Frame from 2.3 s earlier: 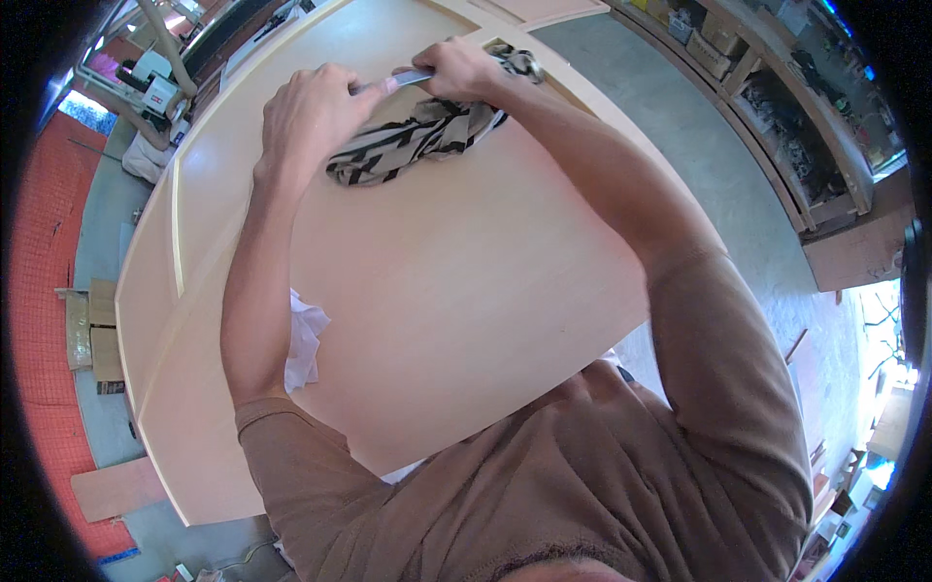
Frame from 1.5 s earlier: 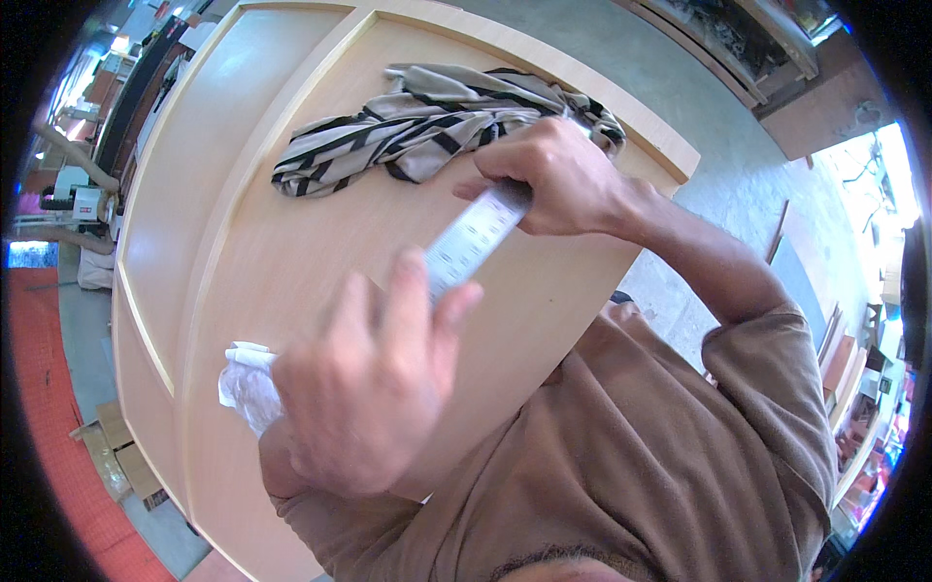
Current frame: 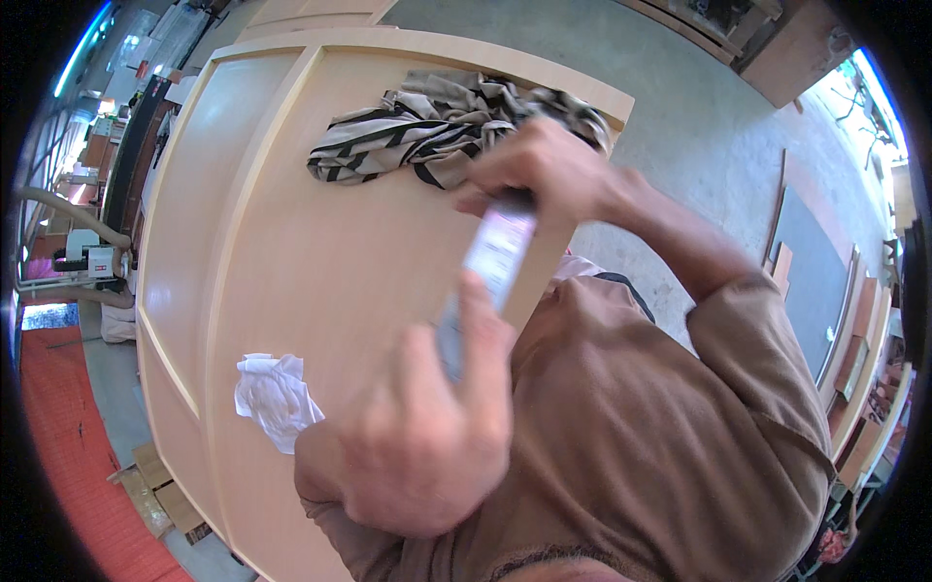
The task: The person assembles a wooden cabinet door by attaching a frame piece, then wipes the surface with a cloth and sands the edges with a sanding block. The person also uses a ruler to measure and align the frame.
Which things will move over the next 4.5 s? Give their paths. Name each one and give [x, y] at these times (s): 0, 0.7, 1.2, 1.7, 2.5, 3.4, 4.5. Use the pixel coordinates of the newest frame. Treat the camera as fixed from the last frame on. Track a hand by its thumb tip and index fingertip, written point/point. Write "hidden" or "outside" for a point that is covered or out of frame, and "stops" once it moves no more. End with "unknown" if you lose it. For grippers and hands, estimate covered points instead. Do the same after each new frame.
steel ruler: [499, 250] [478, 233] [445, 234] [387, 144] [312, 297] [244, 438] [260, 428]
black and beige striped cloth: [444, 131] [445, 125] [423, 128] [525, 118] [388, 169] [479, 182] [523, 119]
left hand: [483, 347]/[479, 283] [434, 313]/[434, 255] [382, 286]/[368, 249] [319, 194]/[316, 158] [252, 395]/[231, 362] [298, 497]/[292, 494] [298, 467]/[289, 468]
right hand: [503, 217]/[493, 206] [475, 201]/[459, 189] [450, 204]/[430, 196] [425, 153]/[423, 149] [402, 200]/[380, 134] [509, 187]/[494, 112] [577, 142]/[541, 128]

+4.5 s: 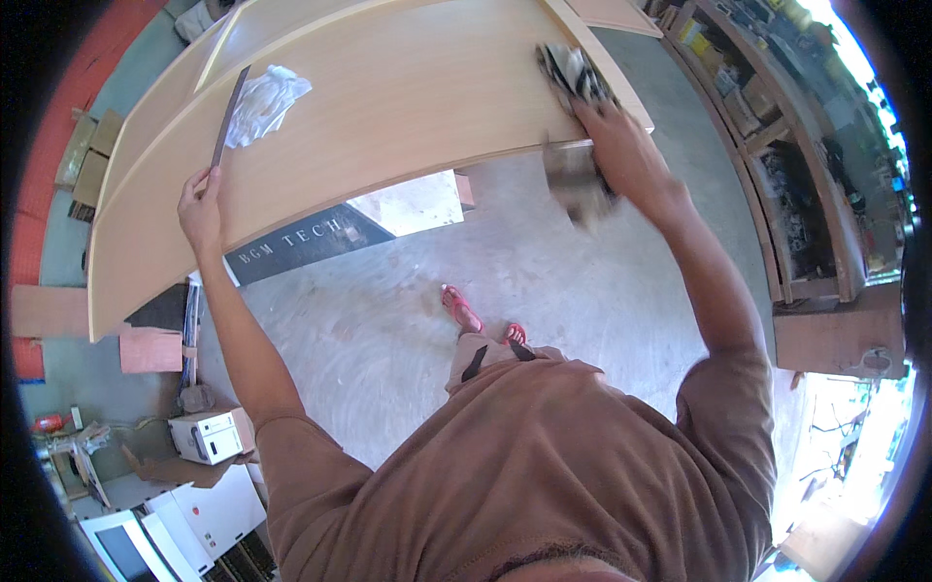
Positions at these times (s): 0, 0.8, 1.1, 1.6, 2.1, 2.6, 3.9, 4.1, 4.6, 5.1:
steel ruler: [227, 122] [218, 120] [200, 138] [214, 146] [210, 146] [292, 78] hidden hidden hidden hidden
black and beige striped cloth: [580, 102] [612, 24] [359, 25] [362, 59] stops
left hand: [214, 169]/[205, 171] [208, 177]/[200, 182] [204, 185]/[194, 188] [209, 197]/[199, 194] [199, 196]/[192, 196] [286, 133]/[260, 120] [581, 118]/[548, 89] [564, 85]/[531, 65] [540, 45]/[503, 33] [541, 57]/[512, 46]
right hand: [600, 141]/[585, 112] outside [338, 1]/outside [515, 53]/[540, 31] [586, 164]/[626, 148] [682, 282]/[687, 293] [620, 158]/[620, 159] [614, 139]/[614, 141] [604, 122]/[604, 127] outside

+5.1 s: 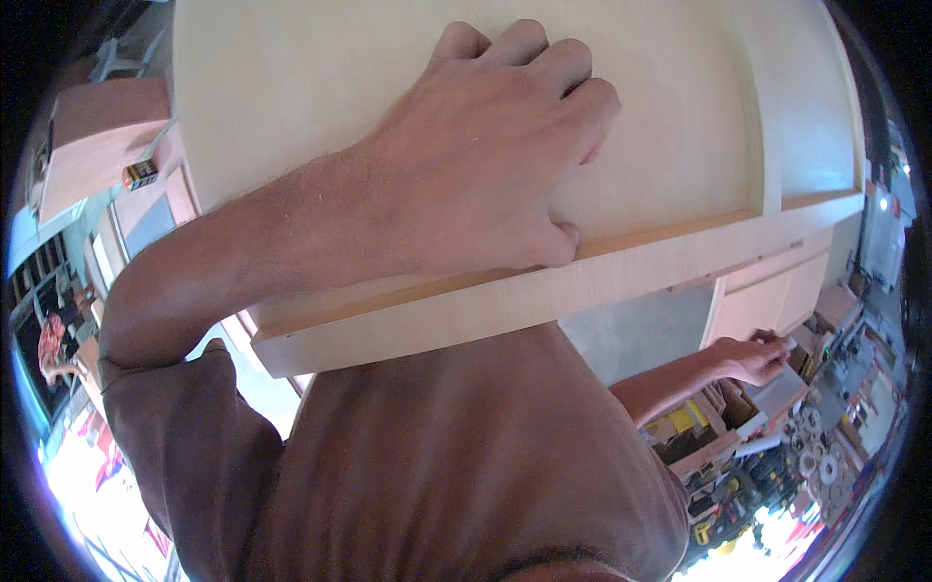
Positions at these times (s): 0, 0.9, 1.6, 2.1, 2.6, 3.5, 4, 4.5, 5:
left hand: [541, 199]/[559, 135] outside [434, 270]/[432, 195] [539, 275]/[606, 230] [685, 274]/[731, 209] [676, 238]/[718, 187] [661, 226]/[708, 184] [665, 217]/[713, 182] [668, 213]/[721, 183]
right hand: [787, 340]/[780, 335] [806, 233]/[802, 223] [810, 225]/[803, 220] [795, 221]/[798, 221] [794, 226]/[801, 227] [784, 213]/[795, 212] [783, 208]/[793, 209] [781, 205]/[790, 203] [780, 200]/[788, 200]

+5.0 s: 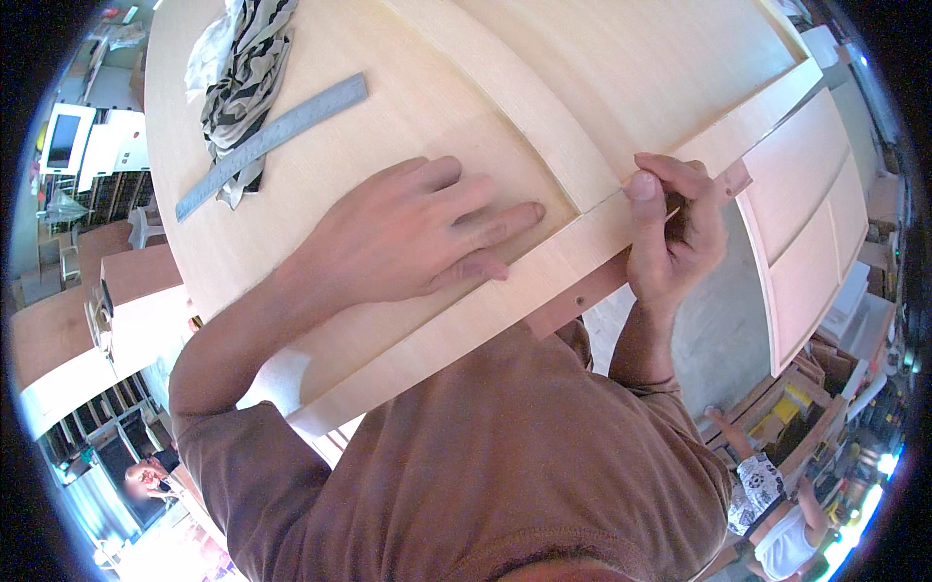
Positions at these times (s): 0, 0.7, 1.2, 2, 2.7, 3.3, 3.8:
left hand: [487, 277]/[535, 212] [495, 276]/[529, 211] [493, 234]/[501, 186] [536, 206]/[508, 168] [542, 206]/[512, 168] [544, 199]/[515, 162] [548, 158]/[515, 128]
right hand: [633, 171]/[644, 164] [636, 170]/[644, 162] [635, 170]/[640, 162] [650, 187]/[653, 180] [653, 176]/[654, 164] [646, 170]/[649, 159] [674, 153]/[673, 144]

